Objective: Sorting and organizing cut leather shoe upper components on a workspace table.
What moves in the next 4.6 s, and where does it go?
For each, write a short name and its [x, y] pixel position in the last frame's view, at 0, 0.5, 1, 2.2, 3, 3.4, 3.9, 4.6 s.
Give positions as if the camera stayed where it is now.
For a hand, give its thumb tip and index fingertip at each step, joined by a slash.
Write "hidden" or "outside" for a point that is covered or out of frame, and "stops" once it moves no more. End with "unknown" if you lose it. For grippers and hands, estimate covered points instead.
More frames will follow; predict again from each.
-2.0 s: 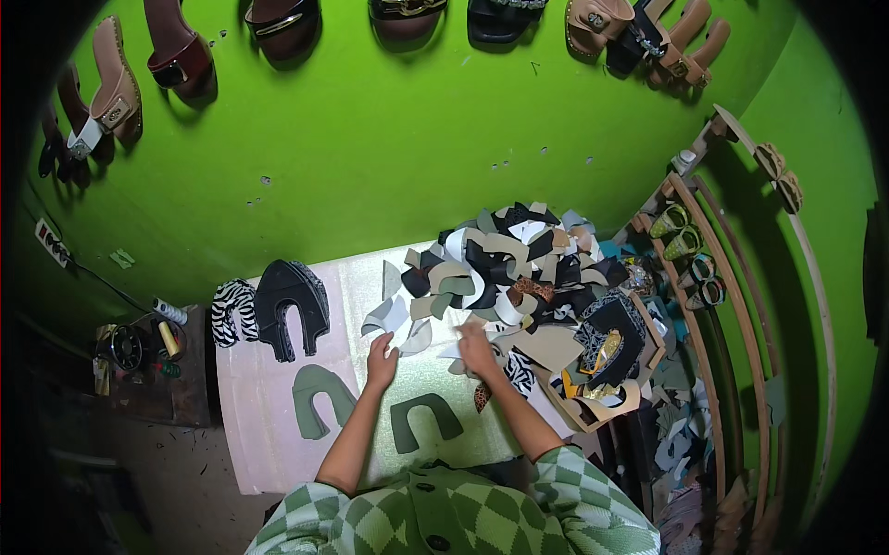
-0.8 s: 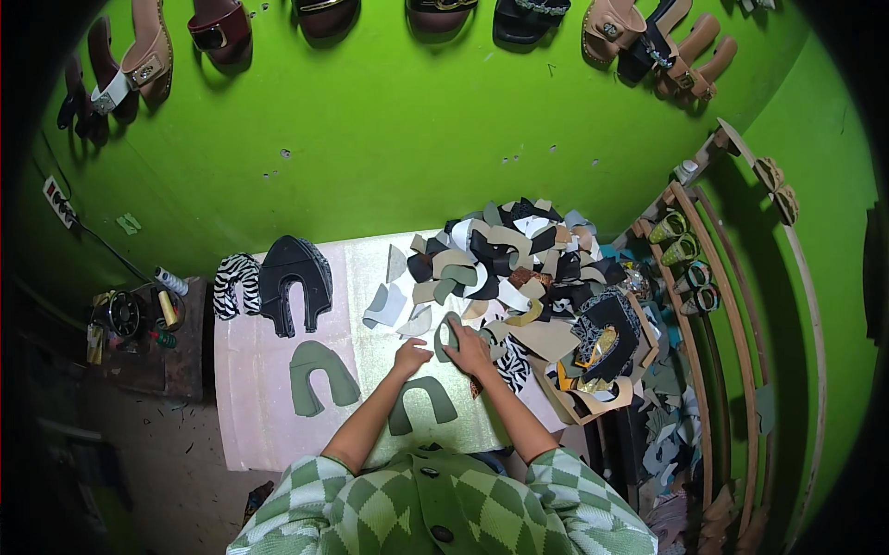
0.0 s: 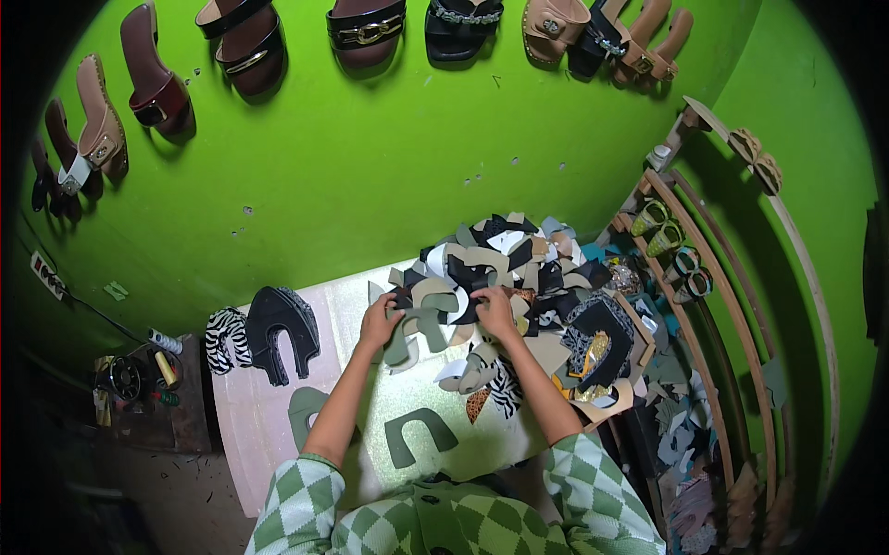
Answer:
green leather toe cap: hidden hidden [447, 247] [412, 404] [417, 421] [437, 369] [418, 412] [408, 410]
green leather toe cap: [376, 294] [371, 334] [373, 334] [400, 399] [402, 414] [389, 371] stops
left hand: [404, 315]/[396, 299] [379, 348]/[376, 338] [380, 344]/[377, 335] [391, 396]/[393, 398] [397, 406]/[401, 407] [375, 367]/[372, 365] [401, 397]/[403, 397] [392, 420]/[392, 414]
right hand: [481, 306]/[475, 297] [457, 259]/[460, 253] [461, 252]/[463, 247] [417, 401]/[414, 388] [416, 414]/[412, 404] [437, 366]/[440, 364] [411, 401]/[412, 395] [422, 411]/[426, 414]

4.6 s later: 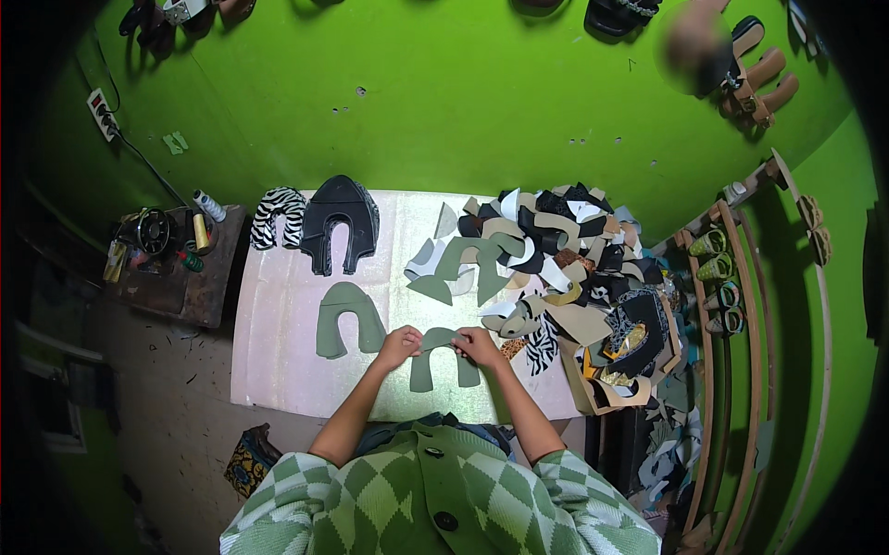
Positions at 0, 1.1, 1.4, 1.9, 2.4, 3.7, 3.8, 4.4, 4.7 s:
left hand: [420, 342]/[421, 337] [426, 341]/[414, 335] [424, 343]/[412, 338] [424, 351]/[425, 338] [428, 359]/[432, 341] [441, 363]/[440, 339] stops
right hand: [452, 342]/[454, 346] [461, 336]/[466, 336] [460, 338]/[466, 338] [459, 347]/[451, 338] [471, 356]/[455, 341] [454, 340]/[474, 332] stops

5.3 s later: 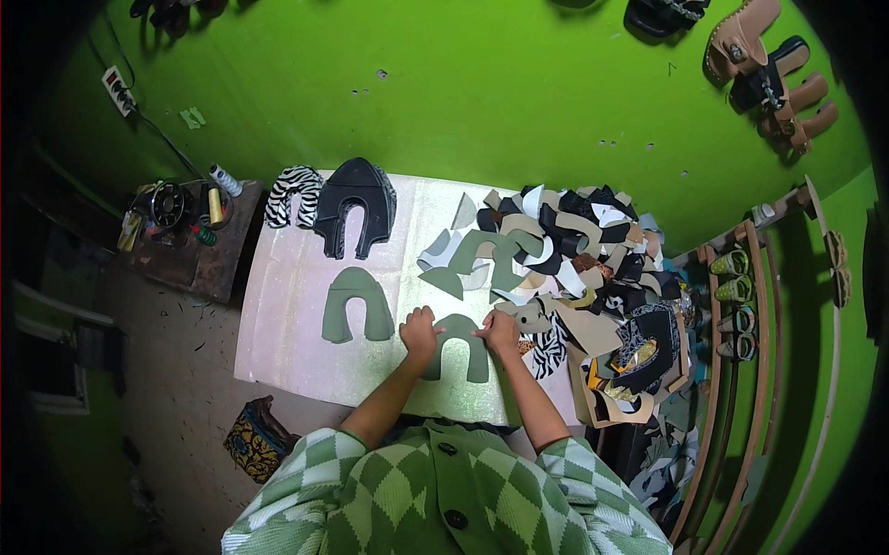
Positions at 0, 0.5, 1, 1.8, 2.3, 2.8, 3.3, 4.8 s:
green U-shaped leather piece: [457, 334] [453, 333] [369, 304] [360, 294] stops
green U-shaped leather piece: [488, 239] [488, 239] [488, 239] [488, 239] [488, 239] [488, 239] [488, 239] [444, 332]
green leather toe cap: [457, 323] [453, 322] [365, 291] [358, 280] stops
left hand: [442, 328]/[430, 319] [439, 332]/[431, 328] [353, 302]/[348, 293] [344, 293]/[338, 288] [360, 327]/[353, 297] [357, 328]/[351, 297] [403, 280]/[406, 267] [410, 347]/[405, 343]
right hand: [473, 333]/[486, 328] [470, 334]/[476, 333] [392, 305]/[395, 303] [385, 293]/[391, 287] [370, 320]/[369, 293] [368, 320]/[368, 293] [491, 285]/[494, 270] [465, 326]/[477, 321]

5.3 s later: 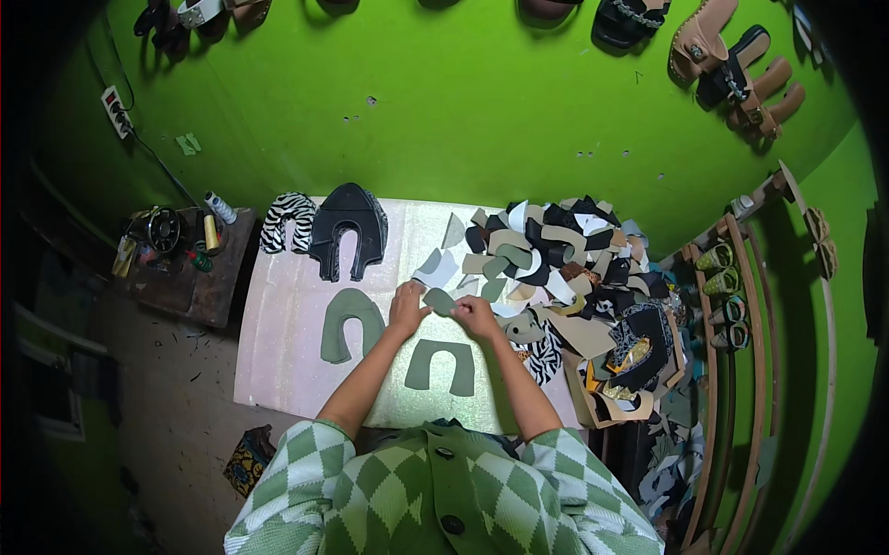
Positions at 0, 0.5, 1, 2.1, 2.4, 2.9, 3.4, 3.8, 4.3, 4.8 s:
green leather toe cap: [439, 301] [449, 333] stops
left hand: [429, 307]/[424, 292] [434, 333]/[429, 328] [423, 341]/[419, 336] [436, 365]/[436, 342] [434, 366]/[433, 344] [429, 368]/[425, 344] [437, 373]/[434, 347] [439, 374]/[438, 347] [439, 365]/[440, 343] [427, 346]/[417, 337]
right hand: [453, 312]/[458, 310] [461, 339]/[467, 340] [462, 346]/[469, 343] [469, 363]/[452, 346] [475, 365]/[464, 349] [477, 363]/[469, 347] [463, 368]/[456, 350] [464, 367]/[458, 349] [459, 360]/[456, 349] [457, 347]/[469, 342]

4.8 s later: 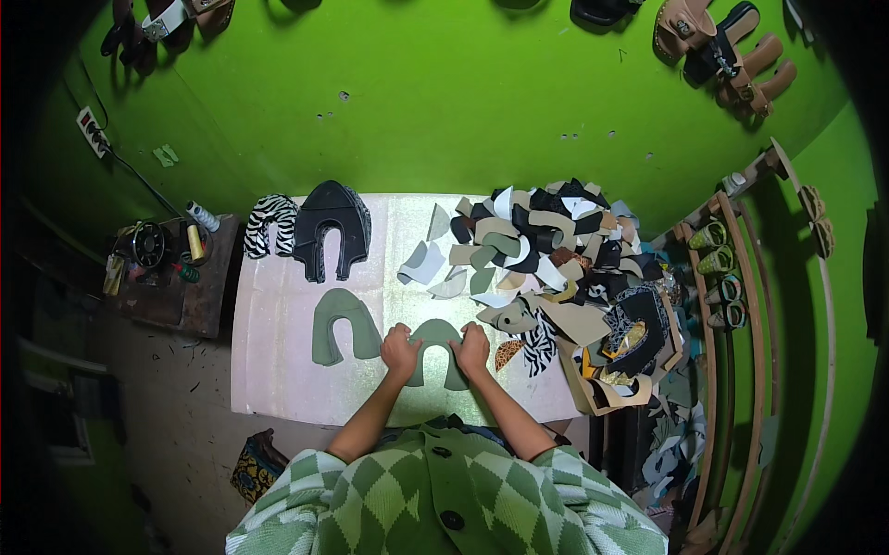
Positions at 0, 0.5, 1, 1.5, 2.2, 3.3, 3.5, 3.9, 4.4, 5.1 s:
green U-shaped leather piece: [436, 341] [434, 342] [394, 329] [352, 314] [345, 315] stops
green leather toe cap: [436, 329] [435, 329] [392, 316] [350, 302] [341, 301] stops
left hand: [420, 341]/[409, 332] [415, 340]/[410, 336] [368, 334]/[366, 330] [332, 316]/[328, 312] [328, 327]/[325, 313] [348, 341]/[335, 311] [347, 339]/[334, 309] [344, 325]/[330, 308] [332, 333]/[312, 316] [341, 334]/[323, 313]
right hand: [450, 339]/[462, 334] [457, 343]/[461, 341] [416, 326]/[420, 326] [371, 308]/[378, 309] [365, 324]/[364, 306] [356, 338]/[355, 310] [358, 335]/[356, 307] [422, 321]/[413, 309] [430, 323]/[419, 316] [374, 315]/[367, 300]

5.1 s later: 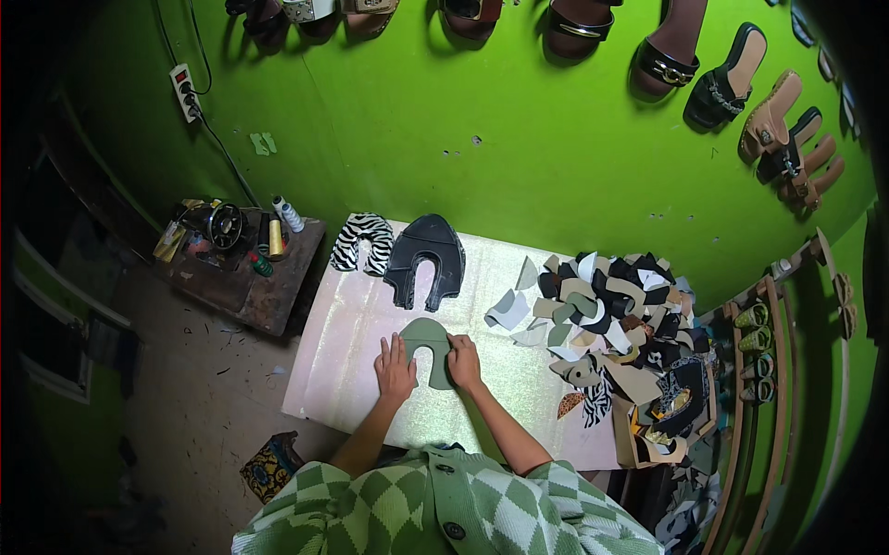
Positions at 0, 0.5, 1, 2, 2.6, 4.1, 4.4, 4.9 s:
curved beige leather strip: hidden hidden hidden hidden hidden [568, 290] [578, 298] [566, 313]
right hand: [452, 350]/[448, 335] [447, 342]/[451, 338] [450, 342]/[452, 339] [451, 343]/[455, 343] [436, 369]/[433, 345] [582, 308]/[587, 296] [585, 312]/[581, 307] [561, 325]/[571, 310]

